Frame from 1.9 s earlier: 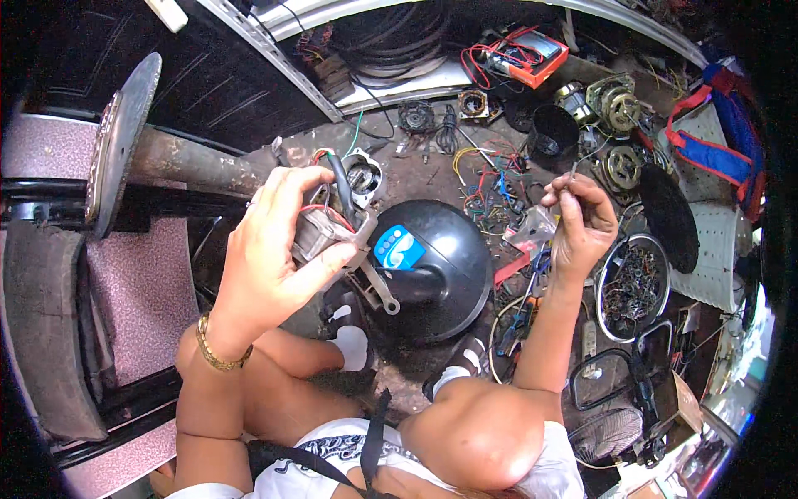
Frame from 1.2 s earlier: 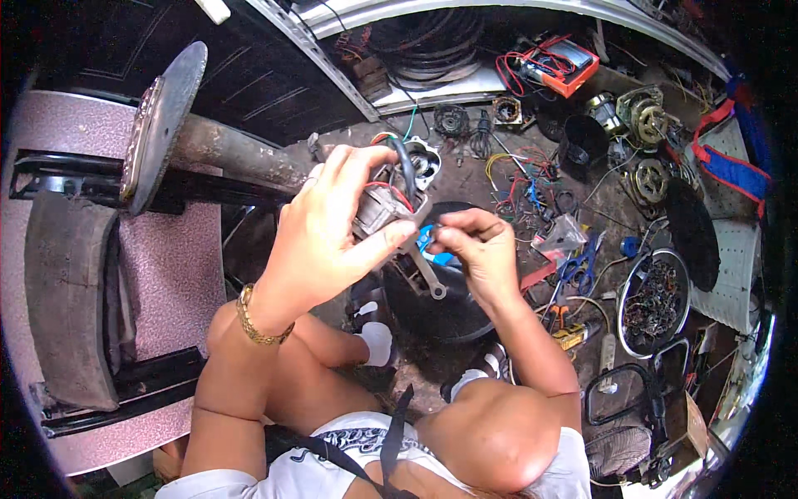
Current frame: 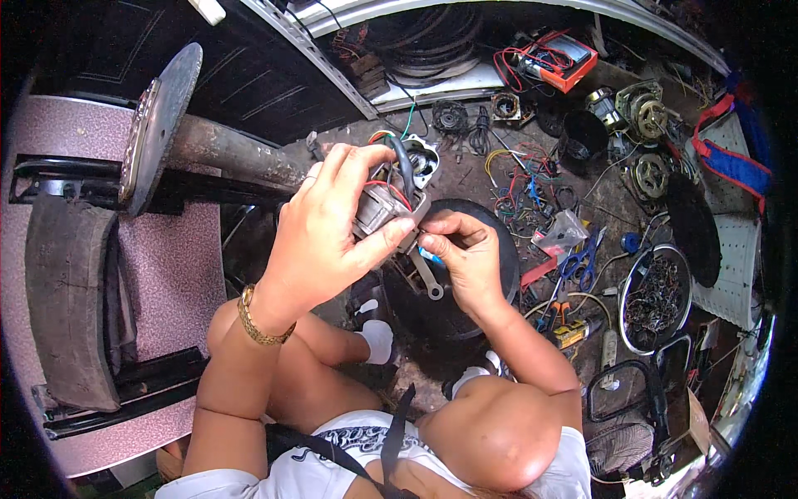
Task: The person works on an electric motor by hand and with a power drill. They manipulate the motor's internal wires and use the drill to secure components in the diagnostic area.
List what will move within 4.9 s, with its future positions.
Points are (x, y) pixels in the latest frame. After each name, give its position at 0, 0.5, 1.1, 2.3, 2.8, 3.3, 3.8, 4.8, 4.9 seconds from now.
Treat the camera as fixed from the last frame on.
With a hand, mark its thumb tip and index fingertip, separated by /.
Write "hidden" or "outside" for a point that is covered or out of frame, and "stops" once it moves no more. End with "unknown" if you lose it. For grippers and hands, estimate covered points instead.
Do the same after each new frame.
gray electric fan motor: (388, 207) (389, 212) (360, 211) (331, 208) (337, 222) (336, 244) (305, 244) (283, 237) (292, 231)
small clear plastic bag: (561, 233) (561, 233) (561, 233) (580, 265) (575, 268) (570, 271) (565, 274) (546, 238) (546, 238)
left hand: (402, 221)/(383, 159) (398, 231)/(381, 163) (361, 230)/(351, 165) (315, 231)/(282, 157) (328, 256)/(293, 163) (314, 287)/(294, 178) (283, 278)/(269, 190) (234, 227)/(259, 188) (244, 222)/(268, 189)
right hand: (423, 237)/(427, 230) (428, 222)/(430, 216) (423, 259)/(417, 221) (536, 273)/(545, 268) (560, 230)/(562, 227) (529, 220)/(528, 214) (514, 266)/(516, 257) (506, 231)/(509, 233) (509, 229)/(511, 235)

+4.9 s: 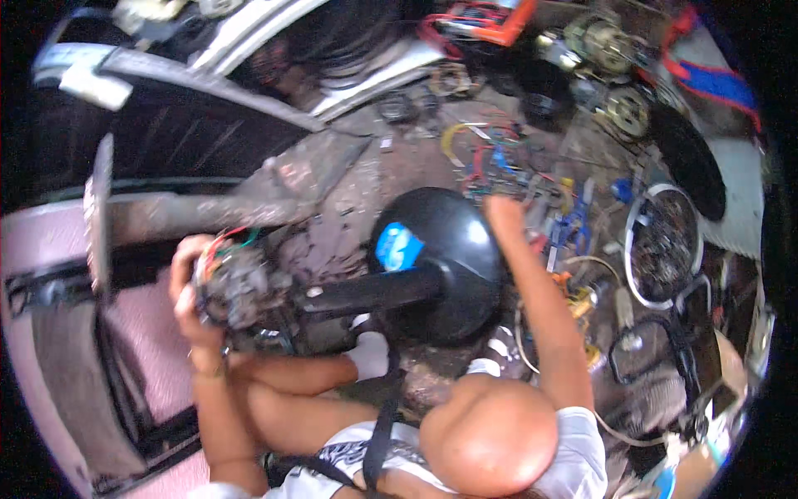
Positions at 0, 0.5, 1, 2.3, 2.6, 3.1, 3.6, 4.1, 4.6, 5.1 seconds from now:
gray electric fan motor: (239, 284) (254, 311) (291, 333) (276, 301) (285, 261) (317, 227) (335, 232) (337, 234) (338, 236) (348, 233)
yellow cordless drill: (583, 306) (583, 306) (583, 306) (574, 312) (575, 297) hidden (438, 450) (427, 448) (434, 437) (435, 439)
thin metal screw: hidden (460, 180) (346, 298) hidden hidden hidden hidden hidden hidden hidden
left hand: (190, 291)/(209, 248) (201, 322)/(237, 270) (242, 360)/(280, 300) (225, 309)/(259, 250) (228, 248)/(276, 199) (259, 200)/(309, 165) (270, 196)/(323, 166) (273, 199)/(322, 164) (272, 205)/(322, 164) (289, 199)/(331, 168)
right hand: (487, 205)/(491, 210) (468, 184)/(465, 173) (364, 314)/(358, 309) (559, 296)/(585, 272) (570, 314)/(606, 288) unknown

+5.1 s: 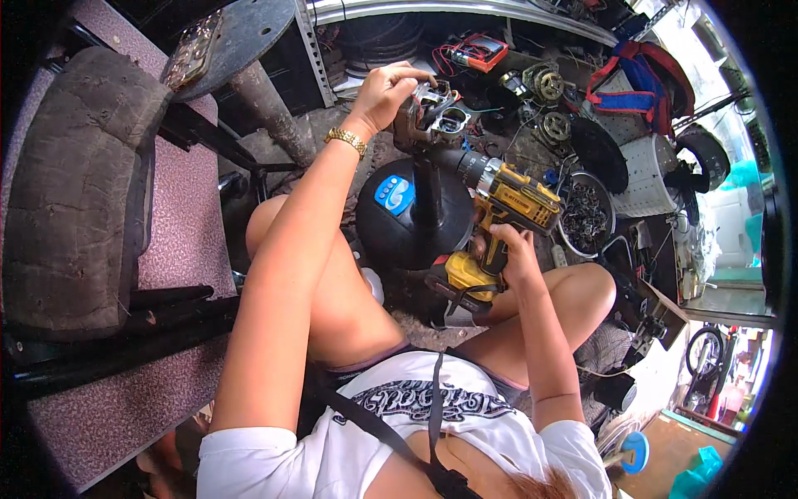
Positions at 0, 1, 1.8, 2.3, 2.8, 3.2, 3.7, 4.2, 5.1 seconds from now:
gray electric fan motor: (431, 115) (360, 147) (370, 149) (371, 150) (376, 151) (381, 151) (421, 167) (444, 185) (412, 173)
yellow cordless drill: (511, 200) (487, 232) (468, 227) (470, 228) (480, 220) (474, 227) (539, 226) (535, 233) (563, 222)
left hand: (415, 82)/(430, 82) (348, 109)/(360, 119) (359, 113)/(360, 124) (360, 114)/(364, 125) (368, 115)/(366, 127) (374, 119)/(375, 130) (422, 140)/(423, 145) (443, 159)/(426, 120) (401, 164)/(407, 154)
right hand: (492, 228)/(483, 214) (452, 270)/(457, 246) (438, 250)/(454, 234) (437, 253)/(457, 234) (449, 267)/(448, 237) (441, 251)/(462, 233) (502, 257)/(505, 236) (524, 250)/(544, 243) (478, 140)/(475, 147)

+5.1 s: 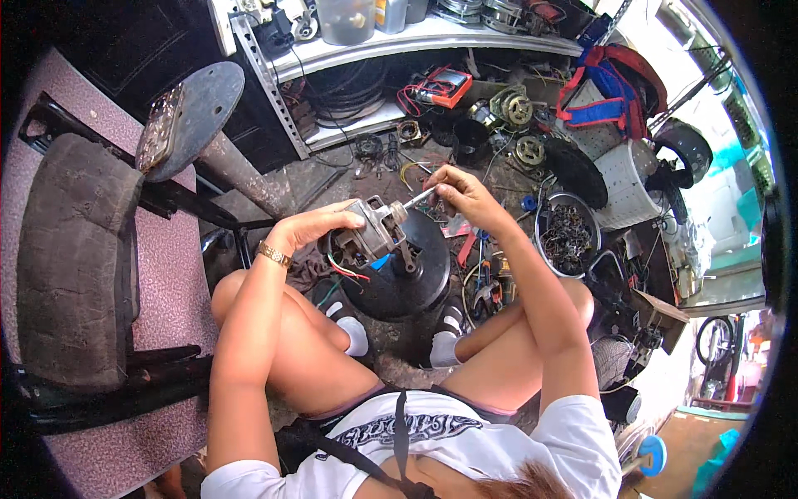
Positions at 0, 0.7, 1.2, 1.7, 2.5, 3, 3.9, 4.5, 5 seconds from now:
gray electric fan motor: (374, 228) (372, 226) (370, 228) (373, 231) (366, 222) (367, 223) (376, 201) (375, 198) (365, 207)
claw hammer: hidden hidden hidden hidden (487, 286) (477, 219) (455, 242) (456, 263) (472, 306)
left hand: (360, 222)/(370, 208) (357, 216)/(363, 200) (362, 220)/(377, 207) (363, 223)/(381, 209) (360, 255)/(358, 197) (357, 255)/(360, 198) (382, 230)/(364, 181) (376, 225)/(356, 177) (368, 237)/(357, 182)
right hand: (435, 188)/(434, 194) (430, 199)/(436, 201) (435, 200)/(444, 211) (441, 204)/(445, 214) (483, 303)/(492, 289) (476, 219)/(466, 217) (468, 238)/(455, 240) (455, 261)/(453, 254) (451, 213)/(455, 197)

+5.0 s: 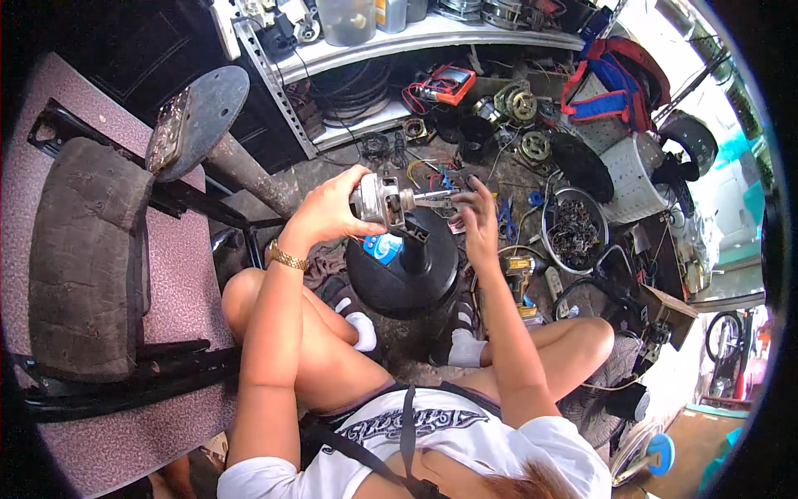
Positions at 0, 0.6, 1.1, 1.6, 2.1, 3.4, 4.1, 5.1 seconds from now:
claw hammer: (480, 302) (480, 302) (480, 302) (480, 302) (480, 302) (480, 302) (480, 302) (520, 212)
right hand: (465, 209)/(470, 192) (454, 194)/(458, 201) (453, 204)/(456, 199) (456, 197)/(462, 208) (457, 203)/(463, 200) (454, 212)/(462, 214) (459, 214)/(464, 215) (528, 221)/(515, 221)

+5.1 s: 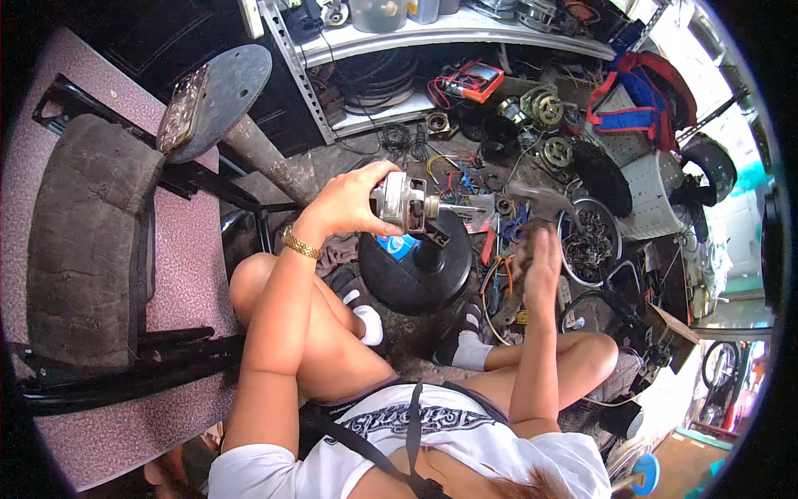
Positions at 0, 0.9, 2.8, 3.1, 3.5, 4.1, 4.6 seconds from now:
gray electric fan motor: (403, 202) (401, 206) (413, 207) (412, 206) (413, 208) (396, 210) (383, 209)
claw hammer: (531, 218) (526, 215) (471, 310) (471, 310) (471, 310) hidden hidden
left hand: (395, 234)/(397, 174) (393, 236)/(392, 179) (402, 240)/(402, 180) (401, 239)/(401, 179) (401, 239)/(401, 179) (388, 244)/(392, 184) (379, 244)/(384, 183)
right hand: (539, 229)/(526, 227) (522, 227)/(511, 223) (480, 207)/(481, 217) (477, 210)/(479, 216) (479, 210)/(481, 221) (463, 224)/(465, 204) (465, 215)/(477, 201)

